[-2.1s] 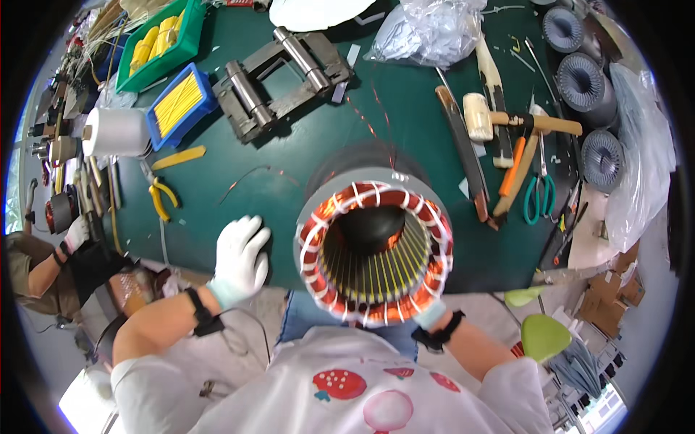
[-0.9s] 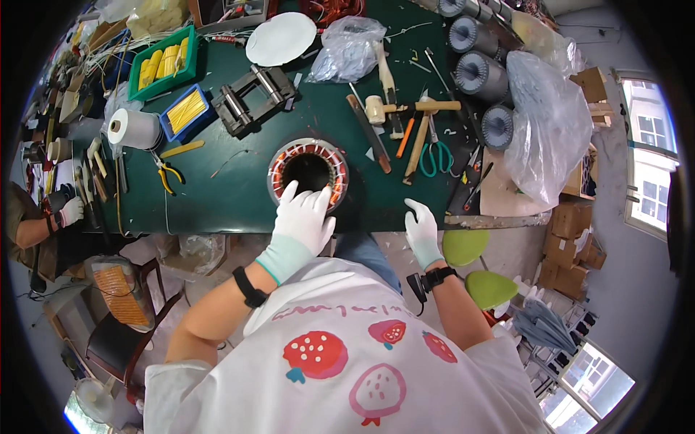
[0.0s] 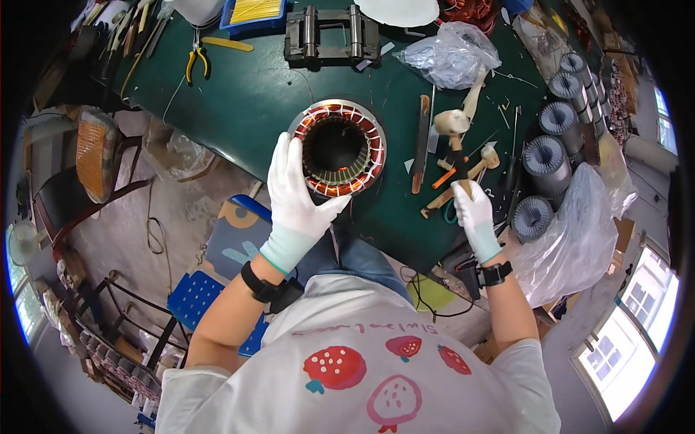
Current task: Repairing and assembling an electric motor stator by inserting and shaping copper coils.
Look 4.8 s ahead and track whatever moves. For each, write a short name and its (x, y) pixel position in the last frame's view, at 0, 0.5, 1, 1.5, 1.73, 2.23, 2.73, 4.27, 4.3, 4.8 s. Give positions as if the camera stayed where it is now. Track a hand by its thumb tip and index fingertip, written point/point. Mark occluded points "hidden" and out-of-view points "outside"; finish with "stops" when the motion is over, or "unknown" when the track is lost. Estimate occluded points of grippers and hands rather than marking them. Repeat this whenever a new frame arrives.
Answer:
wooden mallet with pale head: (457, 150) (473, 159) (464, 158) stops
left hand: (339, 196)/(296, 139) (337, 197)/(300, 138) (322, 191)/(292, 135) (315, 188)/(301, 138) (308, 194)/(297, 147) (276, 355)/(275, 350) (288, 326)/(285, 321) (288, 323)/(278, 313) (288, 323)/(278, 312) (271, 344)/(259, 329)
right hand: (455, 184)/(454, 190) (446, 199)/(457, 178) (424, 215)/(432, 200) (446, 231)/(448, 222) (437, 192)/(448, 188) (431, 186)/(459, 183) stops

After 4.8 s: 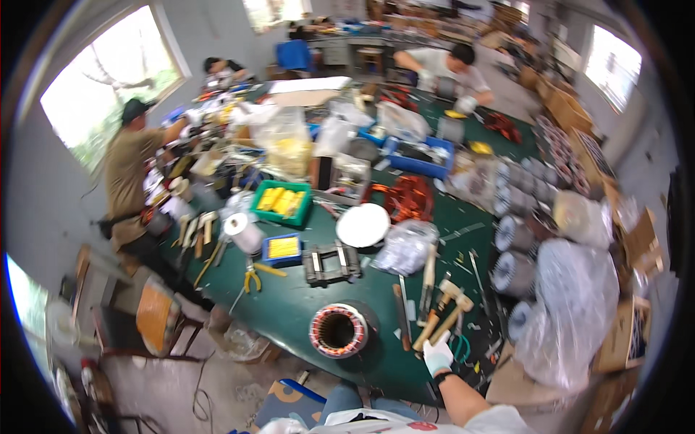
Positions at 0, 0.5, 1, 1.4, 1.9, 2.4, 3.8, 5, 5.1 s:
wooden mallet with long handle: (448, 321) (447, 321) (448, 319) (449, 319) (448, 319) (448, 320) (438, 223) (375, 348) (379, 335)
left hand: outside outside outside outside (302, 403)/(298, 399) (335, 401)/(335, 394) (348, 365)/(312, 326) (344, 357)/(309, 316) (343, 359)/(309, 318)
right hand: (426, 342)/(451, 331) (429, 340)/(452, 328) (429, 340)/(452, 326) (430, 341)/(452, 328) (429, 338)/(452, 325) (441, 332)/(440, 329) (433, 273)/(429, 287) (446, 281)/(442, 292) (443, 282)/(441, 291)

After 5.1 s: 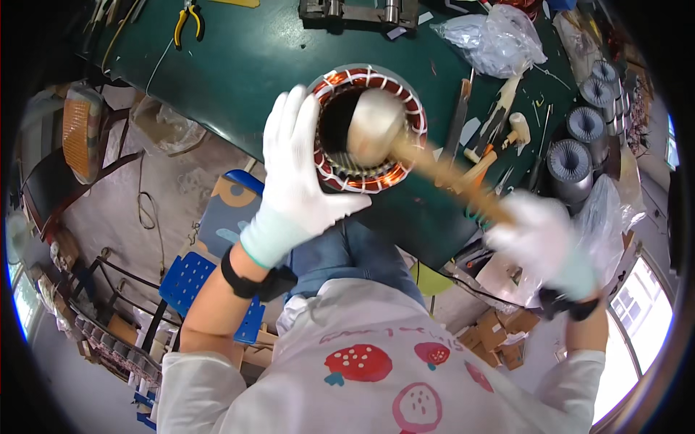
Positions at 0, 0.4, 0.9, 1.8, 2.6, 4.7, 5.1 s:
motor stator with copper coils: (364, 127) (359, 128) (369, 121) (383, 124) (376, 129) (373, 128) (367, 132)
wooden mallet with long handle: (424, 161) (496, 69) (466, 118) (403, 208) (548, 101) (435, 180) (502, 178)
left hand: (353, 194)/(307, 100) (361, 204)/(308, 109) (374, 189)/(330, 85) (390, 183)/(348, 104) (370, 199)/(326, 107) (374, 189)/(330, 108) (301, 209)/(307, 173)
right hand: (592, 178)/(573, 178) (553, 192)/(554, 185) (628, 151)/(614, 167) (433, 270)/(442, 260) (544, 167)/(542, 160) (490, 248)/(498, 231) (493, 226)/(499, 218)

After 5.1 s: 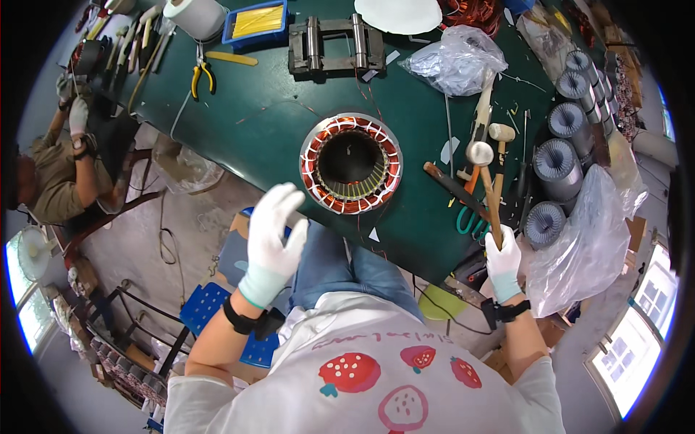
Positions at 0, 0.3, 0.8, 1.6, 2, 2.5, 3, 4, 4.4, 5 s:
motor stator with copper coils: (351, 164) (351, 164) (348, 157) (338, 155) (338, 155) (349, 164) (351, 163) (341, 149) (350, 160) (351, 159)
wooden mallet with long handle: (488, 190) (499, 177) stops
green-handled scissors: (474, 215) (474, 215) (474, 215) (474, 215) (476, 211) (486, 257) (370, 136) (414, 149) (393, 145) (408, 138)
left hand: (302, 225)/(303, 196) (356, 260)/(374, 248) (379, 194)/(369, 172) (354, 194)/(351, 179) (359, 201)/(356, 185) (367, 216)/(358, 195) (371, 209)/(373, 179) (380, 201)/(385, 168) (383, 205)/(380, 184) (381, 211)/(382, 177)
right hand: (485, 236)/(491, 228) (464, 246)/(477, 227) (459, 226)/(466, 211) (468, 219)/(491, 212) (470, 216)/(497, 210) (492, 276)/(469, 252) (465, 179)/(397, 171) (413, 191)/(418, 142) (389, 170)/(420, 139) (403, 158)/(426, 138)

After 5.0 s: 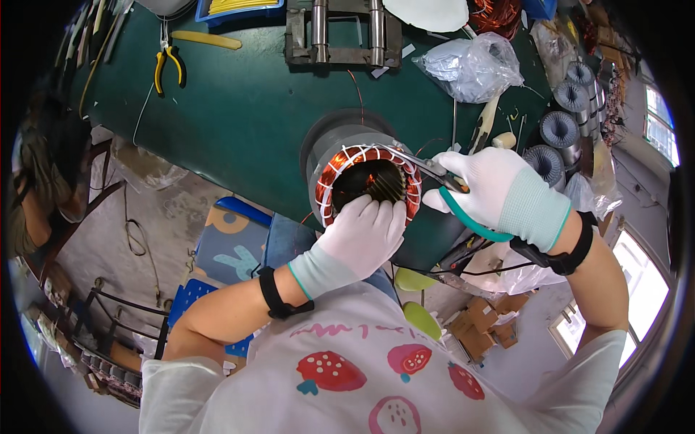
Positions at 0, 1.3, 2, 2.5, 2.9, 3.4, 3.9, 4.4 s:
motor stator with copper coils: (365, 181) (350, 179) (359, 176) (349, 171) (342, 137) (401, 182) (354, 175) (367, 177)
green-handled scissors: (445, 184) (465, 174) (455, 214) (474, 191) stops
left hand: (393, 234)/(399, 204) (385, 230)/(394, 204) (353, 251)/(380, 232) (393, 225)/(370, 214) (402, 151)/(373, 151) (353, 154)/(374, 172) (282, 198)/(278, 171) (331, 147)/(341, 125)
right hand: (432, 199)/(449, 169) (450, 170)/(447, 156) (448, 219)/(448, 205) (366, 253)/(358, 246) (401, 170)/(377, 153) (428, 191)/(431, 203) (323, 221)/(340, 202) (380, 273)/(379, 250)

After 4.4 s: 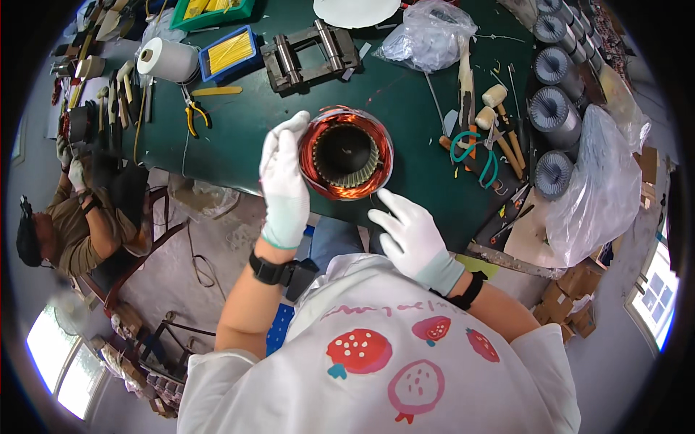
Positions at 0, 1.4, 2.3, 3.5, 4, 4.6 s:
wooden mallet with long handle: (500, 139) (500, 139) (552, 134) (358, 170) (411, 89) (400, 195)
left hand: (291, 132)/(302, 117) (316, 277)/(325, 264) (325, 245)/(319, 215) (343, 201)/(304, 147) (348, 206)/(301, 149) (350, 201)/(305, 146)
right hand: (384, 238)/(375, 214) (509, 181)/(496, 177) (541, 153)/(542, 156) (378, 228)/(378, 228) (454, 157)/(463, 141) (450, 163)/(443, 155)

